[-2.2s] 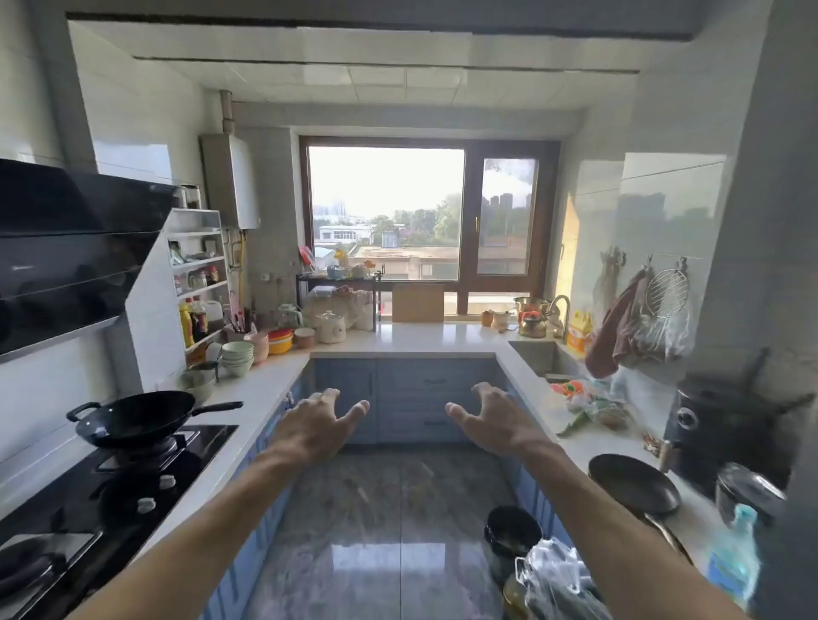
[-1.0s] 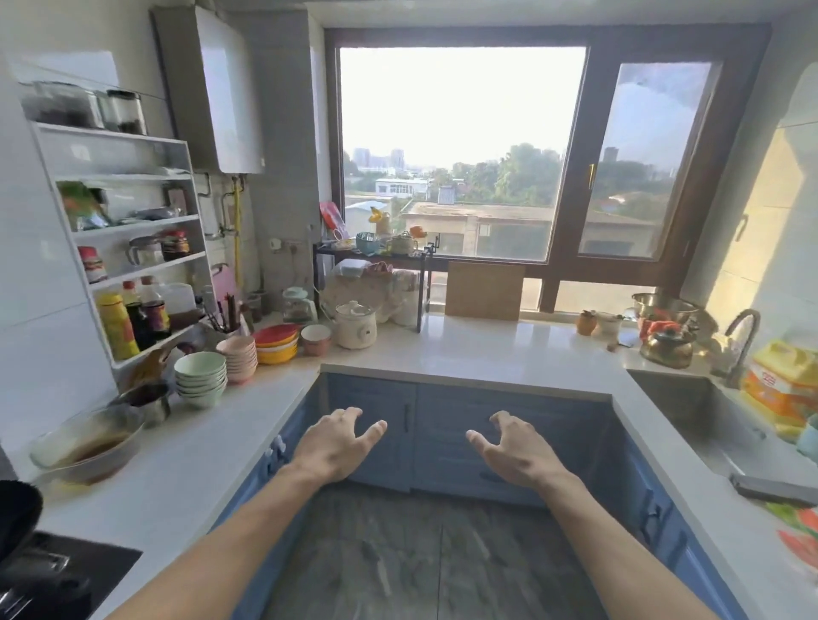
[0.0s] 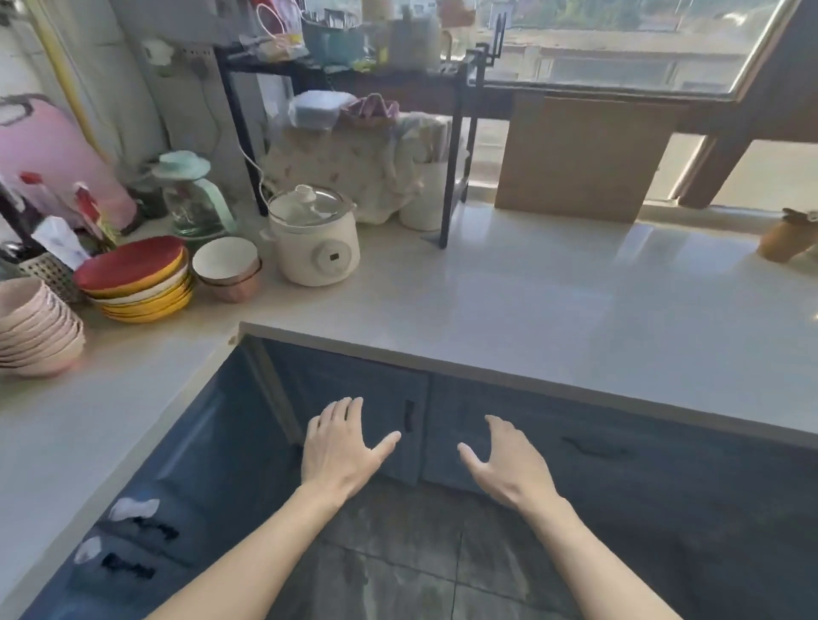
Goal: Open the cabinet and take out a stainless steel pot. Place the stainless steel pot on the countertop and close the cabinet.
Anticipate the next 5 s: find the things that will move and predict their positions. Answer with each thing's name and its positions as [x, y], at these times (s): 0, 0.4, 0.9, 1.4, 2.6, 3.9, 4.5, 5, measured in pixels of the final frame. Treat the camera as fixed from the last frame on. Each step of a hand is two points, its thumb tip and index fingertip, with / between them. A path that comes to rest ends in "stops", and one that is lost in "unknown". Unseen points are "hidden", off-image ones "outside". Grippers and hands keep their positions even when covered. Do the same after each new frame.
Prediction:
blue cabinet door: [351, 412] [351, 412] [343, 401] [316, 421] [240, 448] stops
stainless steel pot with black handles: hidden hidden hidden [372, 422] [372, 422] [357, 454] [364, 442] [460, 314]
left hand: [397, 427]/[356, 397] [423, 417]/[399, 406] [400, 445]/[391, 447] [331, 502]/[330, 494] [362, 458]/[342, 459] [328, 482]/[323, 459] [315, 481]/[312, 446] [388, 348]/[386, 318]
right hand: [462, 440]/[491, 411] [426, 415]/[448, 401] [404, 432]/[414, 431] [345, 500]/[356, 497] [393, 459]/[404, 464] [392, 479]/[392, 474] [424, 485]/[420, 486] [541, 369]/[542, 388]

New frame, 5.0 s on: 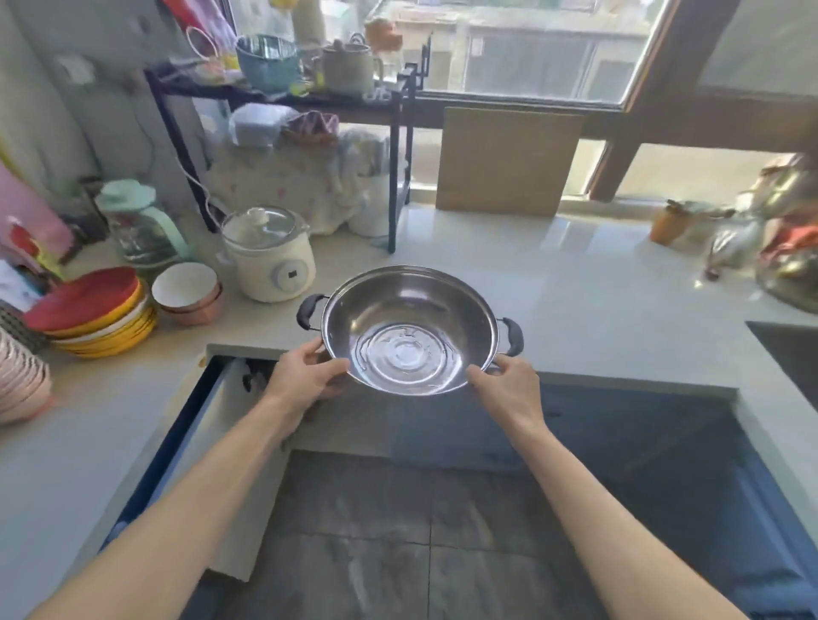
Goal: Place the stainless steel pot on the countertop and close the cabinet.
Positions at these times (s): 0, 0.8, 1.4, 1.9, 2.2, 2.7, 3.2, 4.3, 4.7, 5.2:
blue cabinet door: [227, 454] [227, 454] [227, 454] [227, 454] [227, 454] [223, 456] [244, 441] [321, 404] [321, 398] [324, 397]
stainless steel pot with black handles: [409, 331] [554, 263] [552, 291] stops
left hand: [354, 364]/[349, 339] [506, 291]/[507, 273] [512, 315]/[510, 294] [494, 322]/[472, 307] [392, 372]/[374, 355] [203, 485]/[159, 468] [238, 491]/[233, 480] [352, 412]/[309, 389] [351, 400]/[312, 379] [352, 393]/[316, 371]
right hand: [473, 367]/[476, 381] [594, 301]/[595, 297] [585, 328]/[587, 327] [600, 326]/[605, 336] [466, 362]/[472, 358] [216, 446]/[242, 431] [217, 475]/[239, 448] [379, 417]/[385, 422] [385, 395]/[385, 403] [387, 386]/[385, 398]

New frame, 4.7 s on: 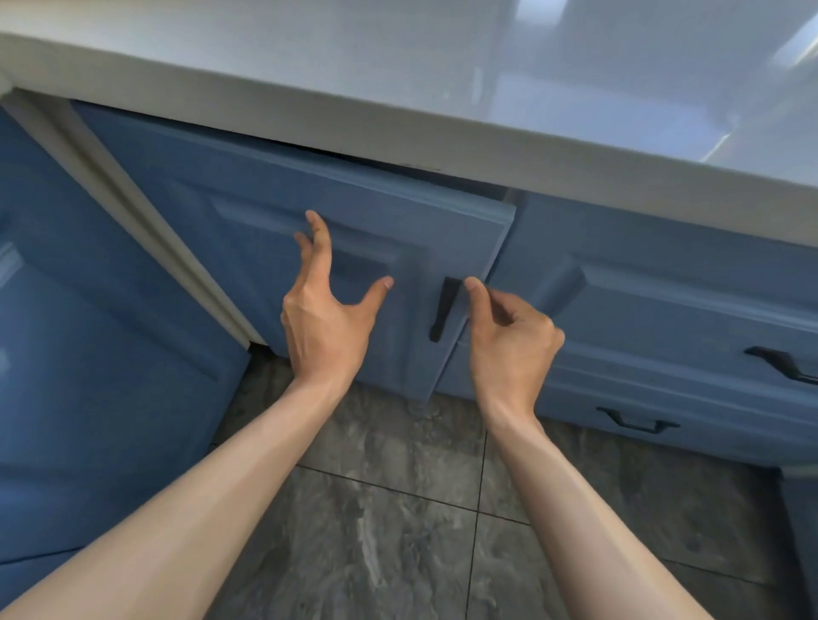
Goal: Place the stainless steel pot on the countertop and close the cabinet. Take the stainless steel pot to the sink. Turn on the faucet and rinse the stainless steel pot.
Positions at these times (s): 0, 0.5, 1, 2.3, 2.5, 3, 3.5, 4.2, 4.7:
blue cabinet door: [320, 262] [325, 252] [301, 55] hidden hidden hidden hidden hidden hidden
left hand: [392, 278]/[302, 211] [397, 262]/[312, 193] outside outside outside outside outside outside outside
right hand: [478, 276]/[471, 295] [483, 255]/[472, 284] outside outside outside outside unknown

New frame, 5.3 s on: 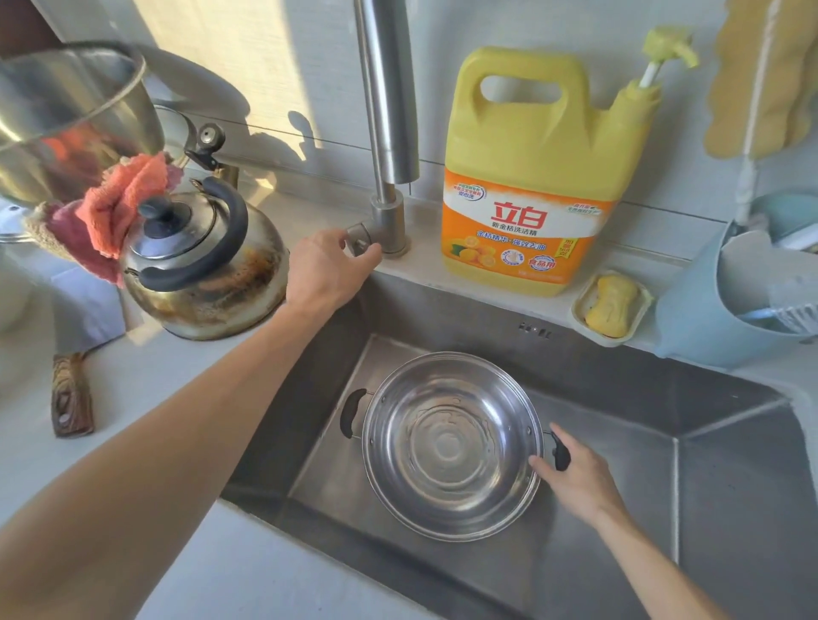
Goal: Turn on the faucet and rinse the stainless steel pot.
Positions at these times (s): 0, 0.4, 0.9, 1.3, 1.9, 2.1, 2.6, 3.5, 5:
stainless steel pot with black handles: [452, 446] [449, 445] [450, 445] [458, 449] [442, 440] [450, 456] [464, 425] [460, 434] [462, 419]
left hand: [375, 242]/[355, 252] [359, 248]/[366, 236] [379, 423]/[357, 392] [374, 429]/[357, 417] [365, 384]/[347, 350] [363, 412]/[344, 398] [372, 401]/[353, 378] [366, 418]/[350, 405] [350, 411]/[352, 424]
right hand: [531, 457]/[553, 424] [531, 458]/[553, 425] [530, 458]/[553, 423] [544, 443]/[559, 411] [535, 466]/[551, 446] [552, 469]/[565, 468] [562, 444]/[589, 420] [560, 441]/[582, 414] [578, 485]/[597, 471]

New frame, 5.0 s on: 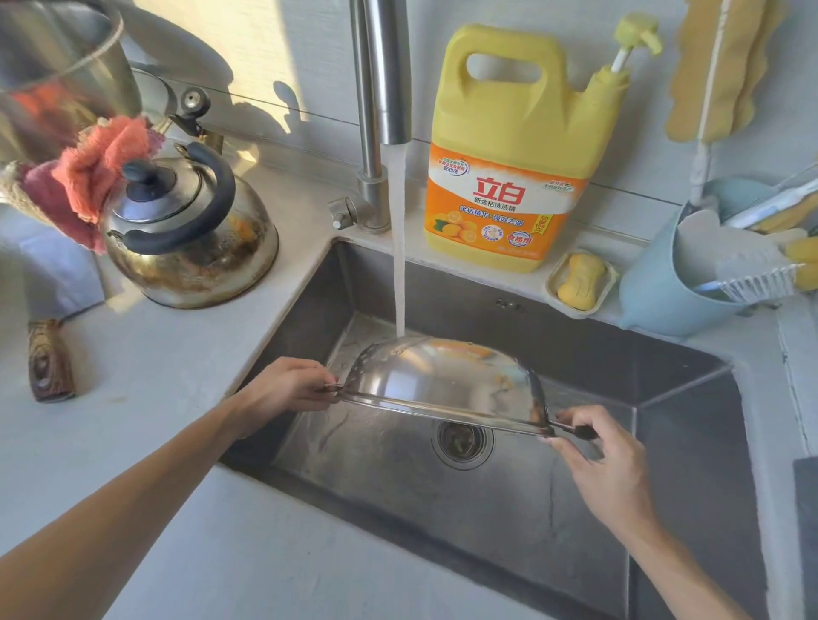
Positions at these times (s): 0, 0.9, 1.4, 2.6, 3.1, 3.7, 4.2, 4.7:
stainless steel pot with black handles: [442, 386] [436, 401] [438, 413] [437, 392] [430, 400] [426, 422] [436, 407] [428, 409]
left hand: [335, 380]/[337, 392] [321, 407]/[325, 396] [331, 405]/[326, 375] [320, 378]/[324, 364] [304, 377]/[317, 367] [310, 370]/[322, 361] [319, 380]/[320, 366] [316, 359]/[330, 341]
right hand: [547, 445]/[564, 430] [553, 443]/[561, 426] [564, 424]/[573, 395] [551, 402]/[557, 376] [553, 418]/[546, 415] [541, 460]/[532, 451] [555, 427]/[558, 400] [543, 431]/[535, 411]

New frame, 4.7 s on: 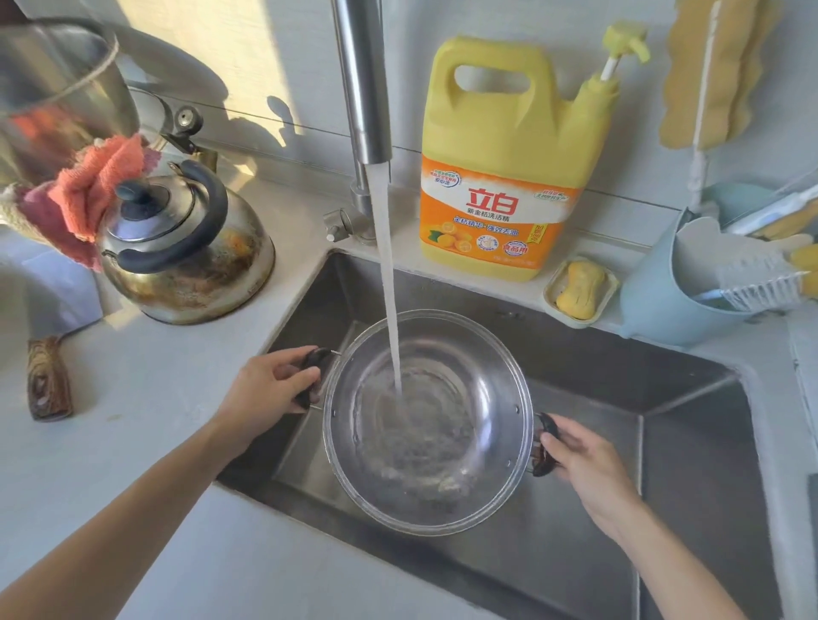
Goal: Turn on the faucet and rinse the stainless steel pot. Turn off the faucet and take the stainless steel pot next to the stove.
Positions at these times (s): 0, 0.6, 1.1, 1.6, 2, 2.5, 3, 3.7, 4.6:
stainless steel pot with black handles: [427, 422] [436, 429] [425, 448] [440, 460] [439, 461] [436, 462] [434, 459] [440, 443] [486, 349]
left hand: [313, 372]/[327, 354] [316, 416]/[327, 397] [316, 412]/[330, 395] [349, 377]/[343, 364] [327, 230]/[327, 229] [342, 290]/[332, 278] [334, 413]/[342, 420] [342, 357]/[352, 364] [324, 335]/[348, 328]
right hand: [546, 443]/[537, 422] [555, 405]/[549, 379] [535, 454]/[527, 436] [541, 466]/[536, 446] [538, 464]/[538, 442] [541, 469]/[535, 452] [547, 453]/[537, 455] [559, 473]/[553, 454] [644, 418]/[650, 393]

